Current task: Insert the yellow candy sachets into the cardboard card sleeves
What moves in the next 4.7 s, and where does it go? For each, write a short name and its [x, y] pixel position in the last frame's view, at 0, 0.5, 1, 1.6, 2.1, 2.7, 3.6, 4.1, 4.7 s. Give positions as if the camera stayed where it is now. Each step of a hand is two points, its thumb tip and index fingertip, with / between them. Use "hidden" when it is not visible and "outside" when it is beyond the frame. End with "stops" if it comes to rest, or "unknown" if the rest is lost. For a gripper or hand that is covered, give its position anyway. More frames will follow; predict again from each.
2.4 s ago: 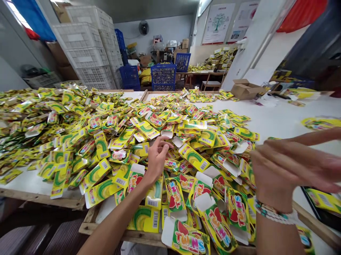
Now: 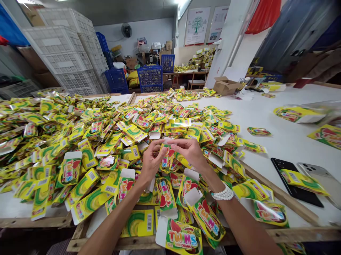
yellow-green TWINS card sleeve: hidden hidden hidden hidden hidden hidden [170, 138] [163, 147] [163, 154]
left hand: [167, 147]/[166, 142] [168, 149]/[168, 145] [169, 150]/[167, 144] [163, 146]/[162, 145] [163, 147]/[163, 147] [155, 144]/[154, 141] [159, 143]/[155, 136] [160, 142]/[149, 138] [161, 145]/[161, 144]
right hand: [169, 145]/[166, 142] [176, 136]/[172, 137] [170, 148]/[170, 145] [166, 152]/[160, 144] [165, 151]/[161, 147] [197, 154]/[184, 158] [173, 137]/[175, 139] [162, 152]/[172, 158] [165, 147]/[162, 143]

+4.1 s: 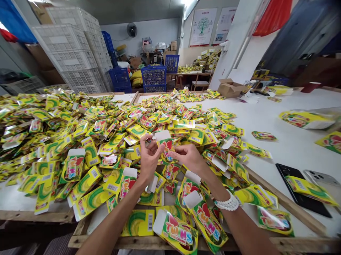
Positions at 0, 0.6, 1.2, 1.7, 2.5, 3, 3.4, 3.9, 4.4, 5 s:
left hand: [164, 143]/[153, 138] [165, 145]/[165, 144] [177, 158]/[170, 139] [170, 156]/[172, 142] [169, 156]/[169, 141] [169, 156]/[169, 140] [165, 155]/[166, 140] [165, 153]/[165, 139] [161, 149]/[159, 135] [174, 155]/[172, 139]
right hand: [166, 152]/[175, 159] [168, 148]/[165, 143] [175, 143]/[175, 133] [179, 140]/[177, 141] [172, 147]/[172, 142] [171, 146]/[172, 143] [170, 148]/[169, 144] [172, 149]/[166, 144] [166, 154]/[163, 138] [169, 149]/[169, 137]

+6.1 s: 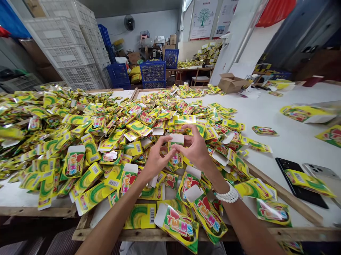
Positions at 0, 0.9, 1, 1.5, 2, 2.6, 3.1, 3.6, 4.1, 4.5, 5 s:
yellow-green TWINS card sleeve: [175, 152] [172, 145] [174, 142] [174, 150] [171, 150] [168, 152] [169, 152] hidden hidden hidden hidden
yellow-green TWINS card sleeve: [183, 120] [183, 120] [183, 120] [183, 120] [183, 120] [183, 120] [183, 120] [183, 120] [183, 120] [185, 127] [171, 142]
left hand: [176, 148]/[171, 140] [172, 144]/[167, 136] [179, 150]/[170, 134] [174, 158]/[175, 144] [173, 157]/[167, 141] [167, 156]/[164, 147] [168, 156]/[168, 144] [166, 155]/[167, 145] [166, 148]/[170, 145] [175, 147]/[167, 134] [169, 144]/[162, 131]
right hand: [172, 145]/[180, 130] [173, 142]/[174, 137] [175, 140]/[175, 136] [182, 132]/[177, 134] [173, 140]/[172, 139] [171, 147]/[163, 144] [170, 148]/[163, 148] unknown

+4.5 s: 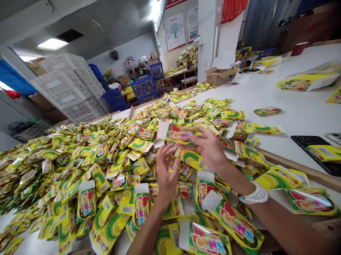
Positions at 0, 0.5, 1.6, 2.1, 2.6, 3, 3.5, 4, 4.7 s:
yellow-green TWINS card sleeve: [180, 135] [173, 152] [176, 164] [175, 164] [173, 165] [204, 145] hidden hidden hidden
yellow-green TWINS card sleeve: hidden hidden hidden hidden hidden hidden [169, 165] [179, 155] [170, 151]
left hand: [176, 157]/[166, 146] [170, 155]/[161, 143] [176, 156]/[171, 149] [174, 154]/[172, 151] [172, 153]/[171, 154] [156, 151]/[158, 147] [164, 165]/[169, 155] [175, 164]/[177, 148] [163, 149]/[158, 145]
right hand: [187, 134]/[188, 132] [174, 149]/[174, 141] [180, 149]/[176, 150] [175, 154]/[172, 151] [174, 160]/[166, 154] [204, 134]/[196, 130] [172, 170]/[168, 160] [182, 149]/[178, 151] [175, 150]/[173, 136]

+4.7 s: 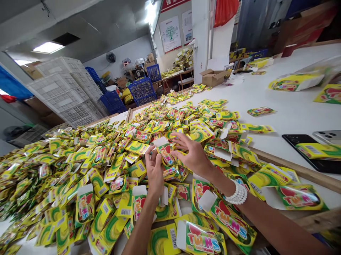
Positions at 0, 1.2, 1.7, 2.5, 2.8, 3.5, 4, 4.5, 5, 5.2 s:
yellow-green TWINS card sleeve: [166, 153] [172, 158] [175, 163] [173, 161] [170, 160] [173, 164] [197, 149] hidden hidden hidden
yellow-green TWINS card sleeve: [187, 162] [187, 162] [187, 162] [187, 162] [187, 162] [187, 162] [187, 162] [184, 161] [180, 161] [173, 156]
left hand: [160, 152]/[155, 148] [171, 158]/[166, 150] [177, 163]/[173, 156] [170, 157]/[169, 152] [168, 156]/[166, 152] [170, 160]/[171, 155] [159, 155]/[163, 151] [163, 158]/[163, 155] [176, 160]/[174, 150] [174, 157]/[171, 151]
right hand: [171, 151]/[169, 139] [169, 157]/[166, 148] [173, 144]/[174, 150] [174, 149]/[169, 149] [173, 154]/[165, 149] [175, 154]/[170, 154] [198, 132]/[191, 133] [182, 157]/[178, 150] [176, 150]/[171, 148] [171, 149]/[168, 144]

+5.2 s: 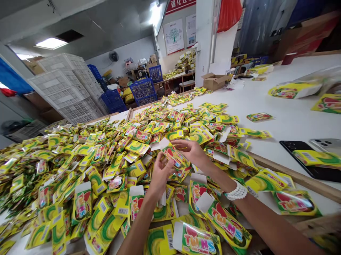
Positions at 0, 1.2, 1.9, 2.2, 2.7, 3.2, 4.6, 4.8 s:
yellow-green TWINS card sleeve: [174, 157] [174, 162] [176, 164] [175, 165] [178, 167] hidden hidden hidden
left hand: [173, 158]/[170, 152] [174, 160]/[171, 152] [174, 161]/[168, 152] [172, 161]/[165, 153] [174, 162]/[167, 153] [159, 154]/[158, 151] [168, 155]/[161, 147] [169, 157]/[161, 146]
right hand: [171, 150]/[169, 145] [175, 146]/[172, 142] [173, 152]/[172, 149] [175, 153]/[170, 150] [175, 160]/[169, 158] [218, 117]/[197, 120] [173, 150]/[170, 142] [173, 150]/[169, 145]

